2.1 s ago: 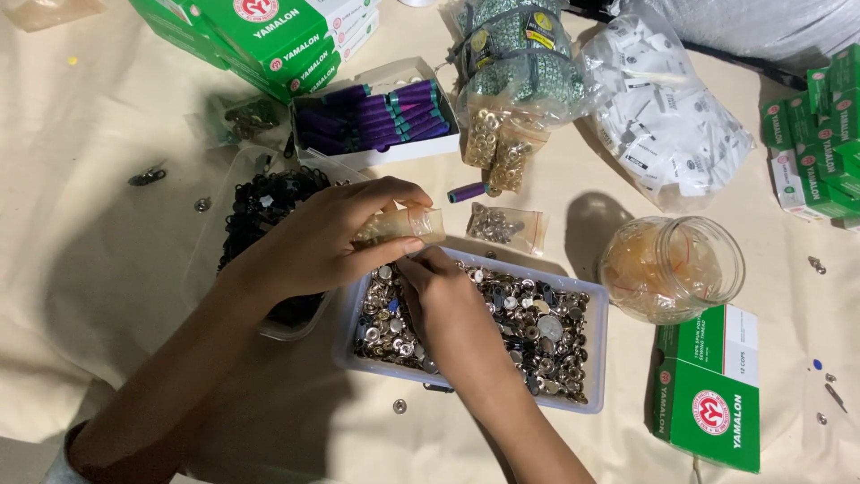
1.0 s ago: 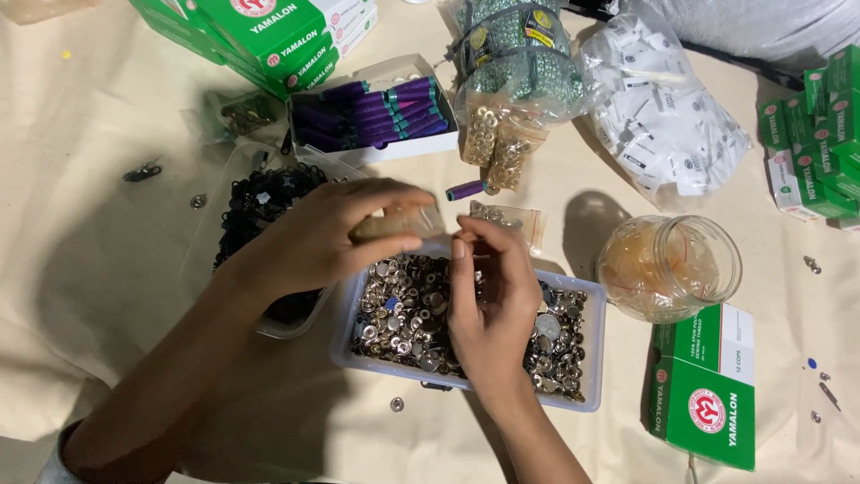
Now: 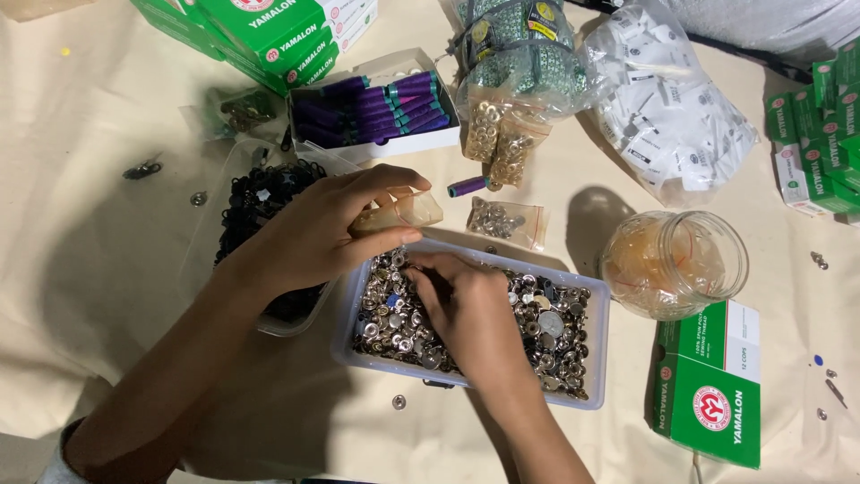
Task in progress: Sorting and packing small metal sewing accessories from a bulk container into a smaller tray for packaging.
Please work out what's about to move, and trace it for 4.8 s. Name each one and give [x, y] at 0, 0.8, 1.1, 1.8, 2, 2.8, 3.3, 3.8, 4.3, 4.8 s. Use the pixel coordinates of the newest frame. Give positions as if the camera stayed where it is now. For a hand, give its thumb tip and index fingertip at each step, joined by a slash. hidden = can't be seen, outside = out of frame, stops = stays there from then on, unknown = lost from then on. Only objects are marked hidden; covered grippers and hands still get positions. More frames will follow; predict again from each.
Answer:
small clear zip bag of metal snaps: [400, 214] [407, 228] [420, 247] [410, 272] [409, 274] [405, 274] [419, 287] [419, 286] [397, 234] [414, 233]
small silver metal snap: hidden hidden [434, 301] [452, 289] [454, 286] [450, 282] [452, 287] hidden hidden hidden
left hand: [408, 234]/[424, 182] [422, 256]/[433, 207] [433, 277]/[446, 225] [440, 296]/[450, 275] [430, 286]/[450, 270] [437, 284]/[446, 275] [447, 318]/[452, 272] [449, 317]/[444, 278] [429, 247]/[426, 216] [435, 260]/[444, 207]
right hand: [412, 274]/[403, 266] [409, 344]/[407, 346] [435, 308]/[439, 304] [455, 300]/[458, 282] [457, 298]/[456, 278] [456, 291]/[453, 282] [460, 298]/[461, 287] [454, 306]/[458, 285] [505, 324]/[507, 301] [443, 305]/[422, 276]

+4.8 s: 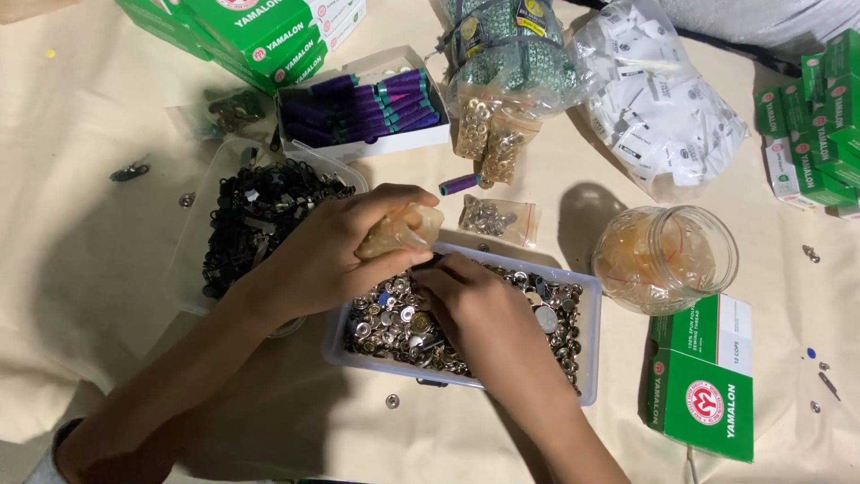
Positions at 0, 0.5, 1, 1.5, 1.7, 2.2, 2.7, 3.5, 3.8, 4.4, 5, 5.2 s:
small clear zip bag of metal snaps: [402, 231] [402, 236] [406, 238] [404, 240] [411, 248] [415, 281] [415, 270] [414, 265] [411, 259] [408, 280] [413, 273] [412, 274]
left hand: [423, 258]/[432, 205] [426, 270]/[431, 210] [425, 270]/[433, 212] [428, 275]/[430, 210] [433, 284]/[441, 222] [433, 328]/[445, 258] [434, 289]/[406, 285] [431, 294]/[407, 272] [432, 286]/[407, 266] [421, 329]/[411, 276] [412, 294]/[424, 264] [414, 301]/[422, 267]
right hand: [434, 303]/[412, 275] [430, 314]/[436, 320] [442, 288]/[437, 292] [427, 291]/[429, 280] [468, 276]/[473, 264] [447, 293]/[452, 285] [491, 349]/[498, 316] [468, 359]/[467, 321] [433, 315]/[433, 287] [451, 319]/[433, 291] [448, 313]/[437, 293] [468, 318]/[443, 307]

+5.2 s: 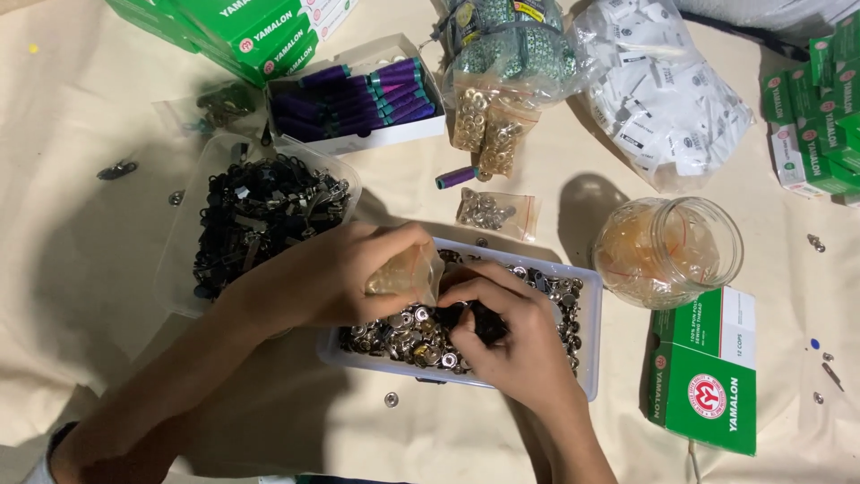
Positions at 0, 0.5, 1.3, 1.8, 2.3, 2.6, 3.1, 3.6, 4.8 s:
small clear zip bag of metal snaps: [407, 272] [408, 269] [402, 256] [411, 268] [416, 278] [415, 281] [410, 278] [410, 281] [404, 246]
left hand: [410, 299]/[418, 264] [423, 281]/[393, 287] [424, 268]/[389, 270] [406, 274]/[404, 274] [415, 272]/[427, 261] [439, 279]/[384, 285] [443, 308]/[419, 294] [443, 305]/[437, 293] [437, 270]/[401, 252]
right hand: [465, 316]/[440, 305] [462, 297]/[451, 286] [486, 286]/[464, 284] [458, 295]/[453, 265] [456, 292]/[454, 280] [448, 300]/[453, 287] [450, 299]/[457, 294] [453, 298]/[456, 290] [447, 305]/[438, 289]

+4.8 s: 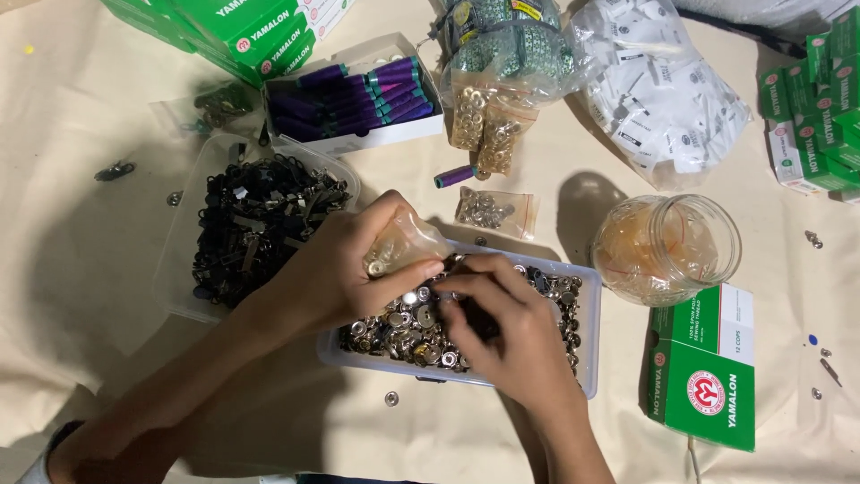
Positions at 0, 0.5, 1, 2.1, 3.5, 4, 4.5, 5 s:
small clear zip bag of metal snaps: [404, 246] [408, 268] [412, 270] [412, 264] [405, 268] [414, 280] [411, 282] [407, 291]
left hand: [437, 270]/[401, 252] [428, 275]/[402, 278] [431, 282]/[423, 277] [428, 270]/[425, 265] [423, 286]/[428, 257] [431, 300]/[432, 279] [428, 300]/[439, 284] [430, 307]/[429, 292]
right hand: [448, 305]/[439, 289] [439, 330]/[435, 308] [459, 313]/[455, 301] [464, 319]/[454, 298] [462, 296]/[454, 283] [436, 357]/[452, 288] [453, 301]/[448, 288] [454, 312]/[439, 287]

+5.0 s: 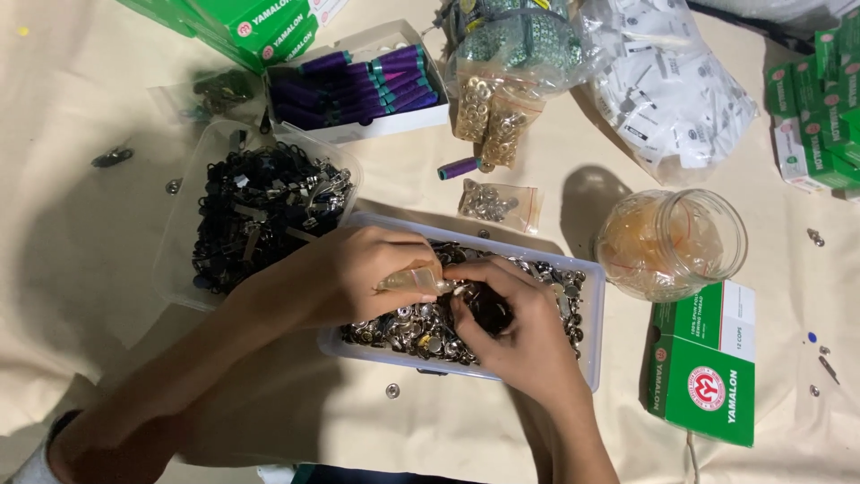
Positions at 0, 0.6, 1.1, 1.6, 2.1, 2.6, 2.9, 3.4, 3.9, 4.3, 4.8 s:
small clear zip bag of metal snaps: [410, 281] [411, 283] [410, 271] [407, 273] [408, 273] [412, 287] [412, 286] [410, 294] [414, 273] [411, 270] [410, 300]
left hand: [433, 297]/[432, 282] [429, 306]/[424, 282] [428, 273]/[421, 277] [437, 295]/[431, 282] [442, 303]/[436, 286] [433, 290]/[427, 293] [424, 288]/[419, 289] [428, 321]/[424, 290] [434, 283]/[427, 269] [426, 274]/[433, 265] [423, 334]/[399, 297]
right hand: [457, 302]/[442, 276] [448, 306]/[440, 278] [447, 304]/[439, 286] [438, 308]/[446, 290] [445, 305]/[452, 300] [466, 286]/[458, 270] [466, 288]/[454, 279] [431, 324]/[439, 309] [471, 286]/[466, 271] [462, 297]/[439, 291] [473, 340]/[443, 339]

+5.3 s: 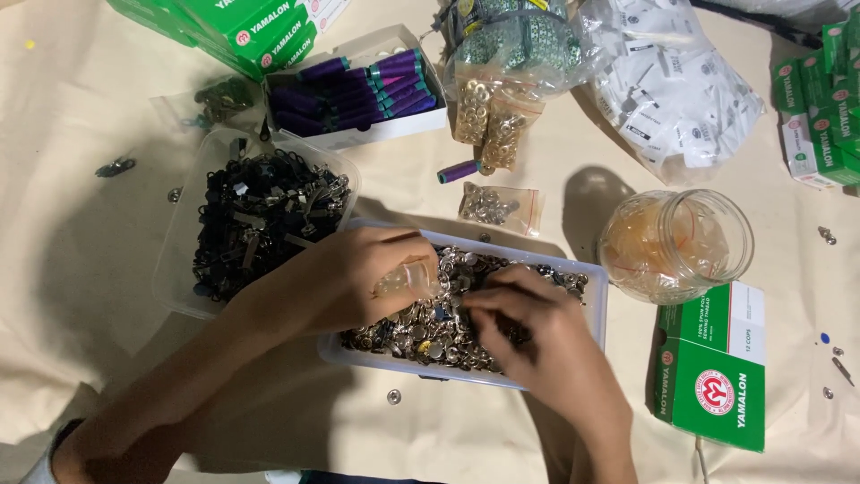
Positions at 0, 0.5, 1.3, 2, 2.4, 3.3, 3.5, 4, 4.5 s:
small clear zip bag of metal snaps: [406, 281] [409, 279] [407, 263] [408, 265] [419, 283] [414, 264] [414, 250] [409, 243] [408, 245]
left hand: [424, 289]/[427, 278] [428, 293]/[418, 275] [425, 274]/[404, 262] [443, 294]/[415, 256] [456, 322]/[428, 273] [440, 290]/[421, 261] [429, 264]/[416, 257] [421, 256]/[427, 240] [420, 254]/[424, 249]
right hand: [476, 316]/[460, 305] [459, 308]/[455, 302] [456, 315]/[446, 304] [429, 304]/[432, 308] [449, 297]/[448, 281] [491, 276]/[476, 264] [448, 289]/[438, 271] [443, 301]/[444, 303] [427, 310]/[425, 301]

